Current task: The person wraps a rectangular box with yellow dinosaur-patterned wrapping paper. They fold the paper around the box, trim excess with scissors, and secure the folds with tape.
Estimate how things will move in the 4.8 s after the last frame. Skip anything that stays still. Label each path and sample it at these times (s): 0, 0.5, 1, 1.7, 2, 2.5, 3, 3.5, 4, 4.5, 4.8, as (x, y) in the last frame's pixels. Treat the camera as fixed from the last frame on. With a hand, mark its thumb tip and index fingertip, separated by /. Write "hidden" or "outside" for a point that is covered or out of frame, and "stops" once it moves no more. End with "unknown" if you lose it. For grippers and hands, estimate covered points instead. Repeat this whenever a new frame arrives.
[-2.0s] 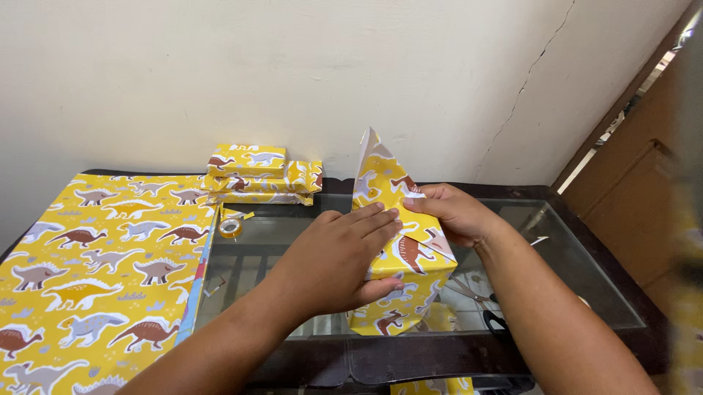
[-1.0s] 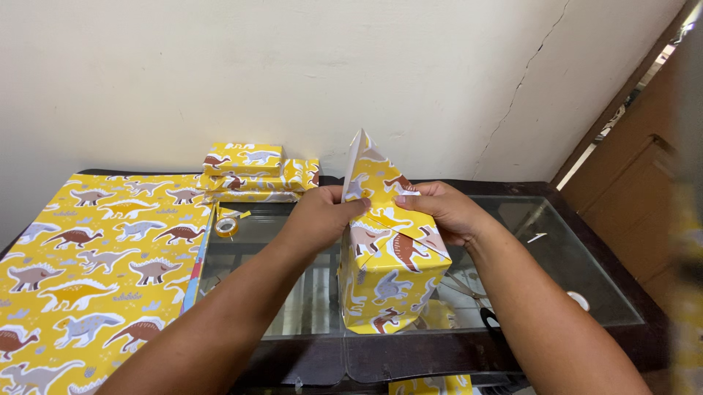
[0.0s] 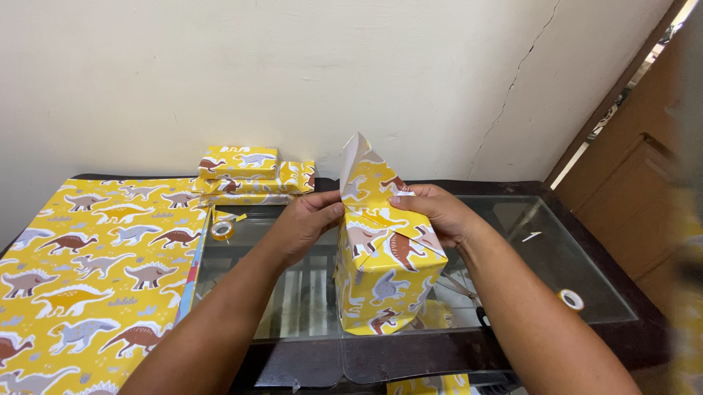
left hand: (342, 205)/(356, 195) (348, 202)/(358, 190) (348, 200)/(353, 194) (354, 203)/(358, 194) (356, 203)/(359, 199) (351, 197)/(359, 200) (350, 196)/(354, 197) (348, 200)/(354, 192) (344, 206)/(334, 202) (341, 208)/(336, 208) (336, 212)/(349, 198)
right hand: (394, 198)/(383, 204) (394, 199)/(383, 205) (390, 203)/(378, 199) (360, 192)/(363, 190) (370, 184)/(369, 181) (378, 174)/(375, 174) (377, 188)/(375, 188) (381, 182)/(376, 178) (375, 231)/(398, 176) (378, 215)/(378, 199) (387, 228)/(384, 201)

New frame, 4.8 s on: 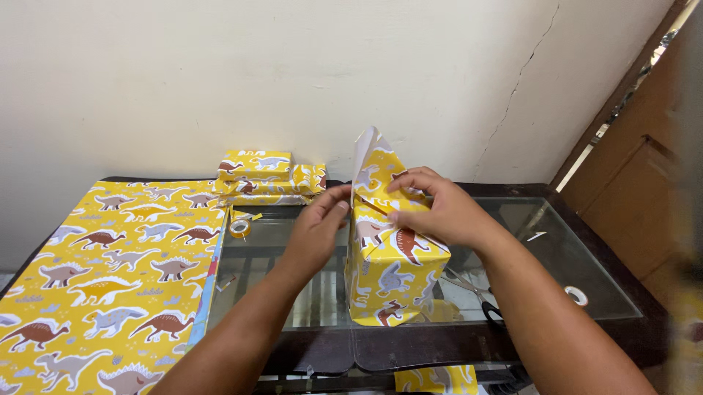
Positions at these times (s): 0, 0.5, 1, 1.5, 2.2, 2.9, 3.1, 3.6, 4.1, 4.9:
box in yellow dinosaur wrapping paper: (394, 255) (394, 252) (393, 244) (402, 242) (400, 240) (397, 240) (397, 241) (399, 240) (412, 252) (401, 259)
black-handled scissors: (477, 291) (477, 291) (483, 281) (509, 289) (427, 247) (402, 237) (401, 236) (515, 226) (482, 284) (482, 284)
left hand: (345, 204)/(357, 191) (389, 289)/(348, 223) (402, 301)/(351, 231) (416, 303)/(364, 235) (419, 302)/(367, 235) (419, 302)/(368, 236) (419, 302)/(370, 237) (416, 300)/(362, 233) (398, 296)/(354, 221) (366, 265)/(341, 206)
right hand: (394, 219)/(391, 195) (460, 188)/(452, 192) (488, 307)/(488, 280) (531, 307)/(520, 279) (461, 284)/(455, 241) (424, 260)/(410, 224) (423, 259)/(404, 225) (528, 241)/(518, 225) (489, 252)/(490, 235) (396, 287)/(387, 205)

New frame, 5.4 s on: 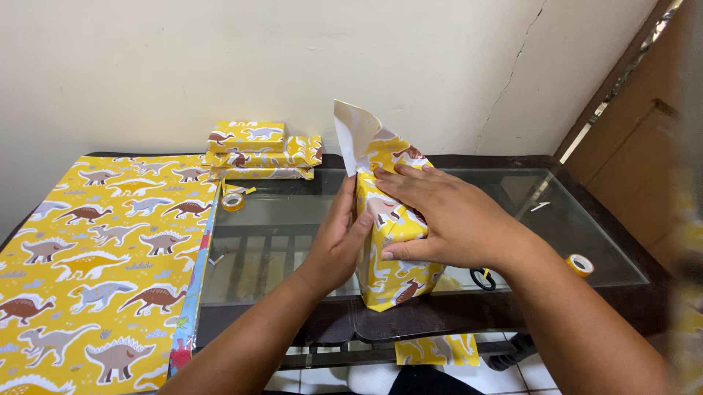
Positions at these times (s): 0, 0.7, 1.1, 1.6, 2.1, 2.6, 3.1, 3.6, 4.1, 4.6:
box in yellow dinosaur wrapping paper: (398, 228) (409, 225) (406, 216) (403, 218) (401, 212) (404, 210) (405, 213) (402, 213) (393, 220) (401, 225)
left hand: (368, 215)/(357, 173) (364, 165)/(362, 175) (372, 150)/(377, 151) (380, 156)/(381, 162) (364, 162)/(377, 161) (362, 151)/(374, 154) (370, 156)/(370, 153) (364, 153)/(372, 148) (368, 166)/(379, 156) (371, 120)/(392, 102)
right hand: (386, 259)/(377, 182) (427, 179)/(411, 171) (418, 151)/(412, 153) (418, 153)/(405, 170) (412, 185)/(420, 148) (461, 141)/(460, 145) (449, 157)/(458, 130) (438, 144)/(430, 131) (377, 211)/(378, 173) (382, 223)/(385, 179)

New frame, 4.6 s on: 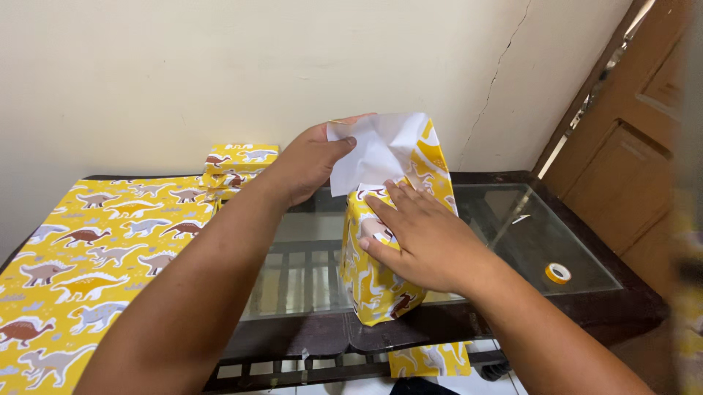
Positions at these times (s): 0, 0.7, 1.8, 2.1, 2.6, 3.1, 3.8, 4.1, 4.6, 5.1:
box in yellow dinosaur wrapping paper: (387, 244) (392, 242) (423, 235) (419, 241) (428, 237) (430, 236) (417, 224) (400, 222) (404, 223) (409, 222)
left hand: (356, 140)/(376, 122) (359, 142)/(384, 131) (385, 237)/(369, 191) (372, 179)/(406, 126) (413, 174)/(419, 168) (414, 157)/(441, 152) (386, 214)/(368, 188) (413, 250)/(350, 188) (404, 246)/(366, 194) (400, 246)/(404, 214)
right hand: (367, 243)/(370, 198) (372, 240)/(367, 196) (428, 234)/(423, 208) (436, 241)/(423, 213) (457, 234)/(450, 203) (470, 245)/(453, 221) (440, 230)/(427, 227) (419, 227)/(417, 225) (423, 220)/(422, 214) (438, 226)/(478, 176)

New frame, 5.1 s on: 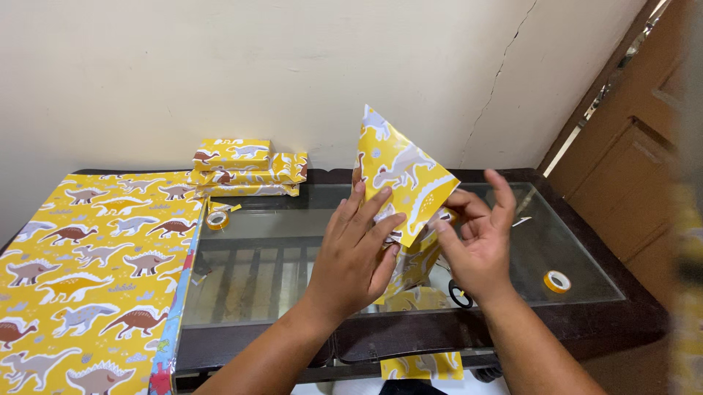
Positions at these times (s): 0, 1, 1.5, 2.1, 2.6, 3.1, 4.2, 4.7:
box in yellow dinosaur wrapping paper: (404, 223) (360, 221) (367, 219) (370, 212) (380, 216) (380, 223) stops
left hand: (394, 248)/(399, 215) (313, 201)/(314, 179) (327, 190)/(324, 167) (328, 156)/(316, 169) (343, 188)/(338, 178) (330, 232)/(353, 193) (341, 239)/(363, 204) (338, 241)/(363, 210)
right hand: (435, 227)/(477, 175) (379, 251)/(367, 224) (346, 258)/(346, 229) (335, 242)/(340, 213) (340, 245)/(347, 216) (342, 250)/(348, 218) (370, 244)/(376, 223) (400, 178)/(431, 134)

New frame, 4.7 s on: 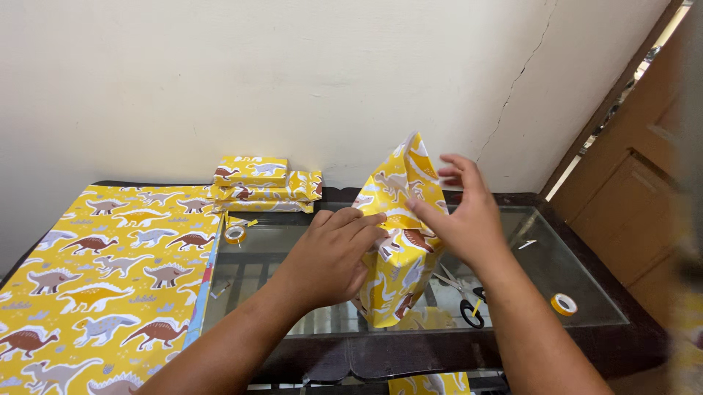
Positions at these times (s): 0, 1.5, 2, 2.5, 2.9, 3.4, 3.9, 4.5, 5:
left hand: (357, 263)/(381, 235) (381, 197)/(393, 196) (375, 216)/(372, 180) (347, 179)/(337, 168) (414, 233)/(393, 185) (351, 185)/(337, 153) (378, 203)/(372, 201) (367, 190)/(368, 184) (388, 183)/(403, 160)
right hand: (414, 203)/(442, 162) (424, 211)/(415, 209) (443, 210)/(424, 201) (443, 202)/(440, 210) (441, 203)/(439, 211) (437, 207)/(436, 217) (437, 207)/(434, 209) (437, 209)/(429, 215) (459, 208)/(446, 220)

